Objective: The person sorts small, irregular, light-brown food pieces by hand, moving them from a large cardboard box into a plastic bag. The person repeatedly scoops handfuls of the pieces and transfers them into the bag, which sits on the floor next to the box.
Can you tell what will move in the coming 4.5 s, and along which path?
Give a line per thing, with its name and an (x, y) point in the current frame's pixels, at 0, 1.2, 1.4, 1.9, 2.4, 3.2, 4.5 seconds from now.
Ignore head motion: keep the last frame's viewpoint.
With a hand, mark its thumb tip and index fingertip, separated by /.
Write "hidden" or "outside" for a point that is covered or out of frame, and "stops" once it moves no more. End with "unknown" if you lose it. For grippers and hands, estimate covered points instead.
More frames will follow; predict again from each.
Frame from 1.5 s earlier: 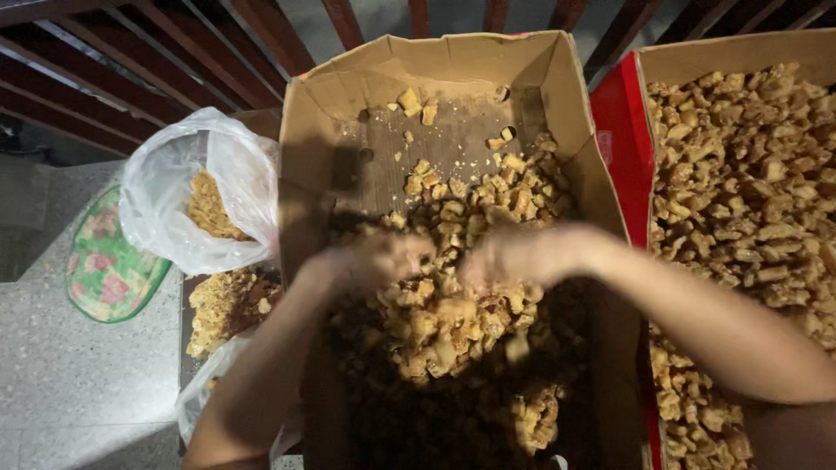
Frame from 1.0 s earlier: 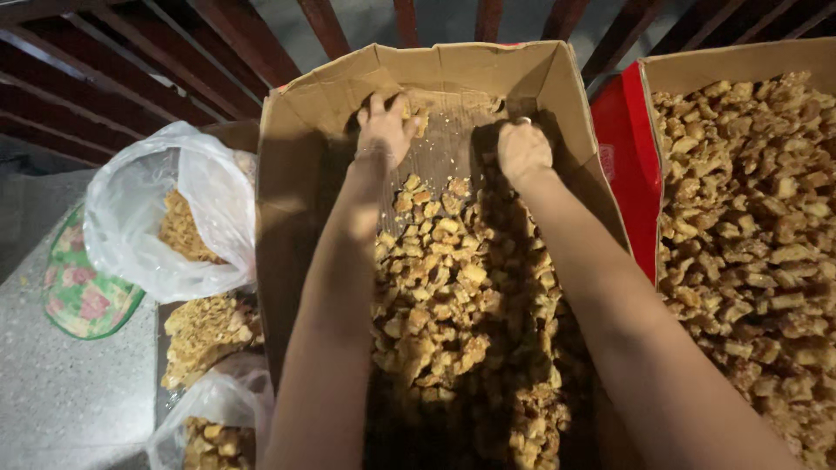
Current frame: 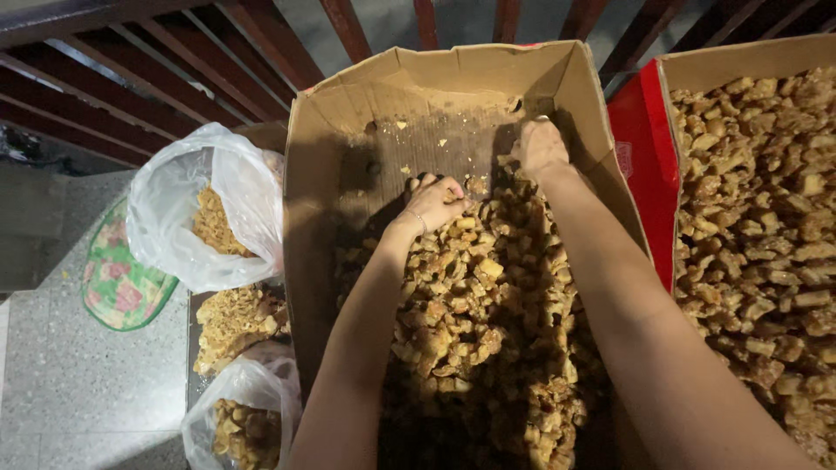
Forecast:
pile of light-brown food pieces: (470, 320) (478, 314) (478, 311) (480, 308) (481, 311) (457, 317) (467, 344)
left hand: (466, 207)/(458, 197) (473, 201)/(459, 185) (474, 201)/(457, 182) (473, 201)/(458, 183) (474, 202)/(460, 183) (475, 382)/(480, 347) (433, 249)/(419, 223)
right hand: (515, 148)/(528, 142) (526, 117)/(524, 98) (535, 116)/(517, 98) (531, 114)/(529, 112) (520, 113)/(522, 113) (488, 375)/(475, 331) (448, 369)/(436, 327)

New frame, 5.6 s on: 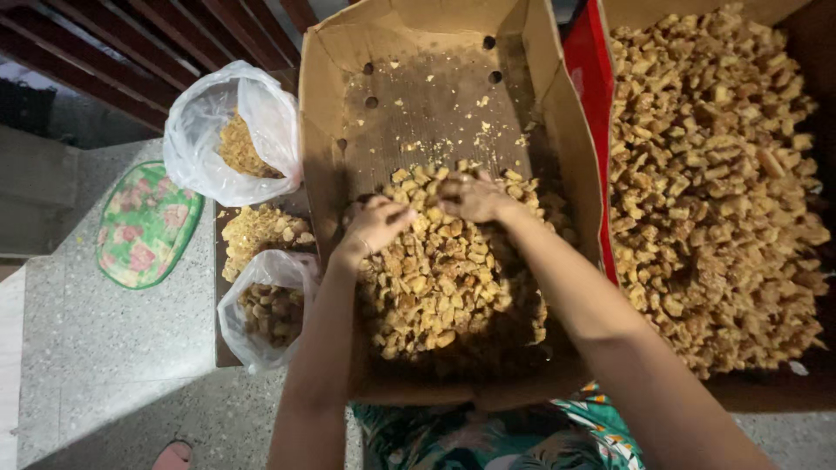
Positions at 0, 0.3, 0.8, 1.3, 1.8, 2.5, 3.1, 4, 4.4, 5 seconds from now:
pile of light-brown food pieces: (447, 268) (444, 248) (449, 252) (443, 245) (448, 254) (460, 266) (466, 279) stops
small handful of light-brown food pieces: hidden hidden hidden hidden hidden hidden (479, 250) (492, 260) (482, 267) (489, 263)
left hand: (420, 216)/(412, 207) (480, 312)/(464, 249) (457, 292)/(471, 248) (480, 289)/(464, 231) (493, 355)/(499, 309) (463, 271)/(469, 250) (459, 259)/(459, 228) (480, 263)/(479, 244) (469, 252)/(476, 249) (475, 247)/(485, 262)
right hand: (433, 210)/(426, 198) (513, 148)/(500, 140) (434, 148)/(419, 129) (456, 226)/(446, 214) (488, 278)/(484, 235) (509, 269)/(506, 244) (518, 253)/(504, 235) (520, 258)/(504, 250) (501, 260)/(492, 254) (505, 256)/(496, 256)

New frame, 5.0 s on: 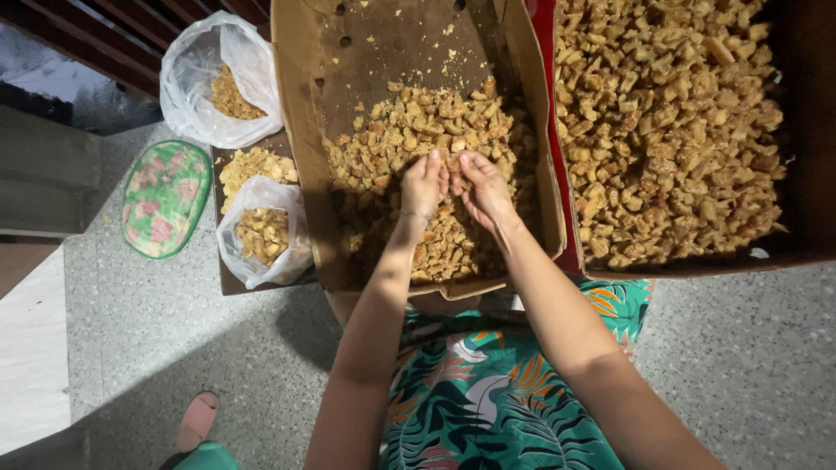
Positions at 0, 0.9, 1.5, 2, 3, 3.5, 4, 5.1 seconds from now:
small handful of light-brown food pieces: (452, 167) (472, 170) hidden hidden hidden hidden hidden hidden
left hand: (438, 153)/(450, 169) (420, 129)/(427, 116) (445, 154)/(469, 141) (436, 143)/(433, 131) (426, 209)/(398, 155) (429, 186)/(428, 157) (457, 149)/(466, 132) (459, 180)/(455, 163)
right hand: (466, 157)/(457, 158) (490, 137)/(466, 144) (680, 90)/(713, 58) (504, 124)/(511, 107) (510, 144)/(510, 132) (483, 154)/(480, 143) (506, 140)/(466, 139) (490, 151)/(470, 141)

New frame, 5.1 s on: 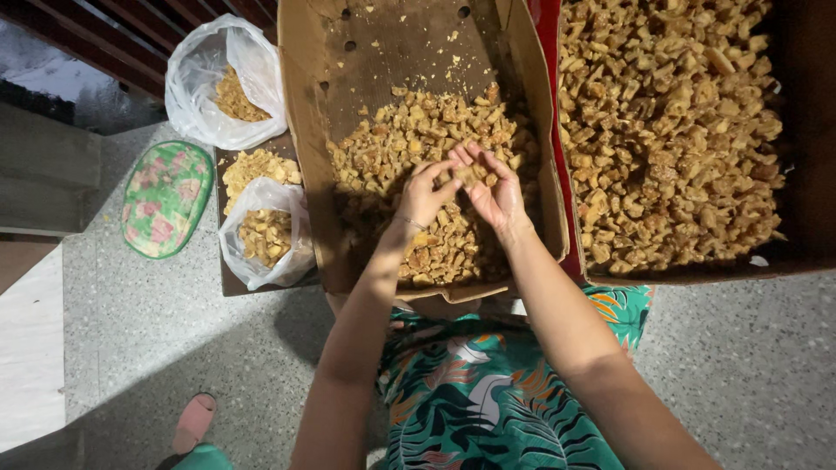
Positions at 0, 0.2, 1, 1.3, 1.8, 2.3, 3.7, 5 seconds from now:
handful of light-brown food pieces: (478, 175) (474, 175) (474, 181) (474, 183) (478, 180) (476, 179) (453, 175) (458, 179)
left hand: (458, 182)/(454, 165) (451, 175)/(447, 170) (464, 159)/(471, 149) (454, 143)/(465, 142) (464, 178)/(471, 153) (422, 148)/(437, 140) (436, 172)/(436, 155) (451, 168)/(453, 163)
right hand: (488, 153)/(469, 143) (486, 153)/(465, 152) (506, 146)/(464, 149) (495, 150)/(458, 150) (485, 154)/(466, 146) (490, 149)/(464, 153) (455, 167)/(444, 157) (464, 168)/(458, 168)

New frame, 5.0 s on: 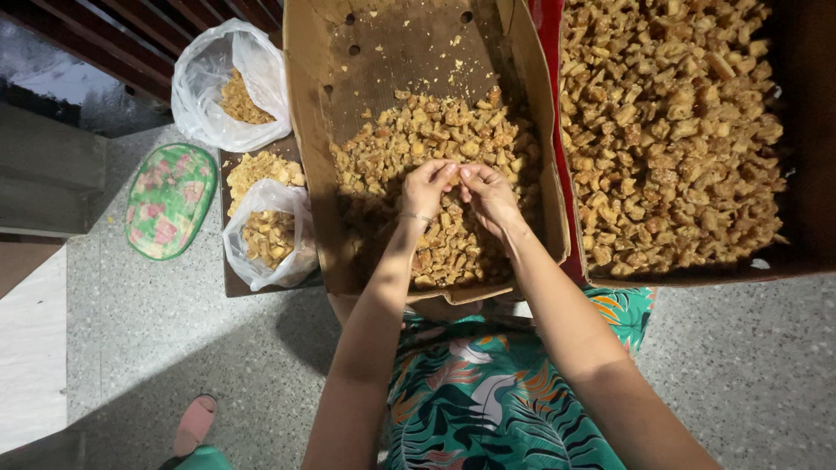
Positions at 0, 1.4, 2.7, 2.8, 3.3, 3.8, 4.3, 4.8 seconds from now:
handful of light-brown food pieces: (460, 180) (467, 184) (518, 174) (518, 173) (490, 174) (518, 169) (493, 174) (477, 180)
left hand: (453, 170)/(455, 165) (460, 171)/(458, 167) (454, 219)/(460, 186) (469, 227)/(477, 190) (421, 171)/(429, 162) (451, 202)/(468, 168) (450, 169)/(460, 145) (469, 146)/(477, 139)
right hand: (465, 170)/(460, 169) (470, 169)/(463, 176) (536, 144)/(517, 147) (536, 149)/(522, 145) (511, 144)/(480, 146) (542, 150)/(521, 140) (523, 144)/(490, 143) (505, 147)/(467, 148)

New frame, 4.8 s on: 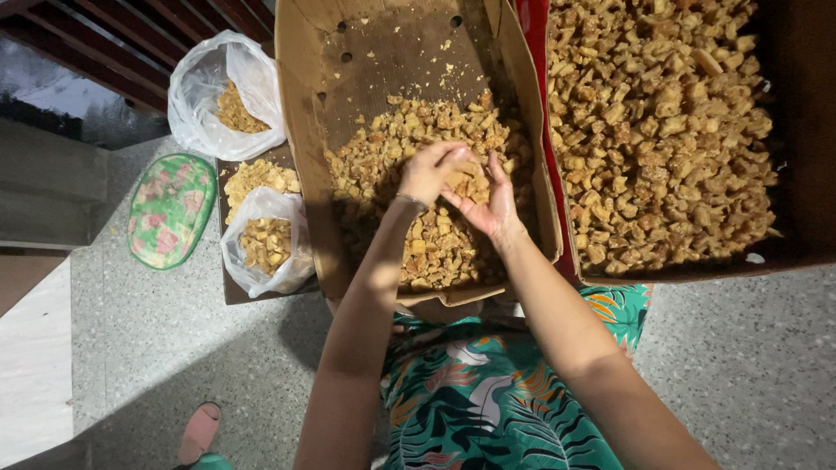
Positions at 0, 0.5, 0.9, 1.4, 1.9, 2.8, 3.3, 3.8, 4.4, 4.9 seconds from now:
handful of light-brown food pieces: (470, 181) (492, 172) (485, 174) (495, 170) (501, 167) (490, 180) (460, 200) (457, 196) (460, 200) (461, 191)
left hand: (461, 148)/(468, 140) (398, 200)/(393, 194) (402, 189)/(407, 174) (282, 204)/(280, 196) (304, 190)/(307, 195) (399, 168)/(403, 174) (436, 159)/(440, 157) (426, 157)/(448, 159) (448, 175)/(450, 174) (434, 163)/(446, 166)
right hand: (497, 148)/(459, 150) (509, 148)/(493, 143) (506, 148)/(487, 143) (513, 148)/(493, 145) (521, 149)/(502, 134) (506, 151)/(490, 152) (461, 174)/(455, 174) (462, 173)/(454, 170) (463, 168)/(454, 167) (477, 163)/(460, 166)

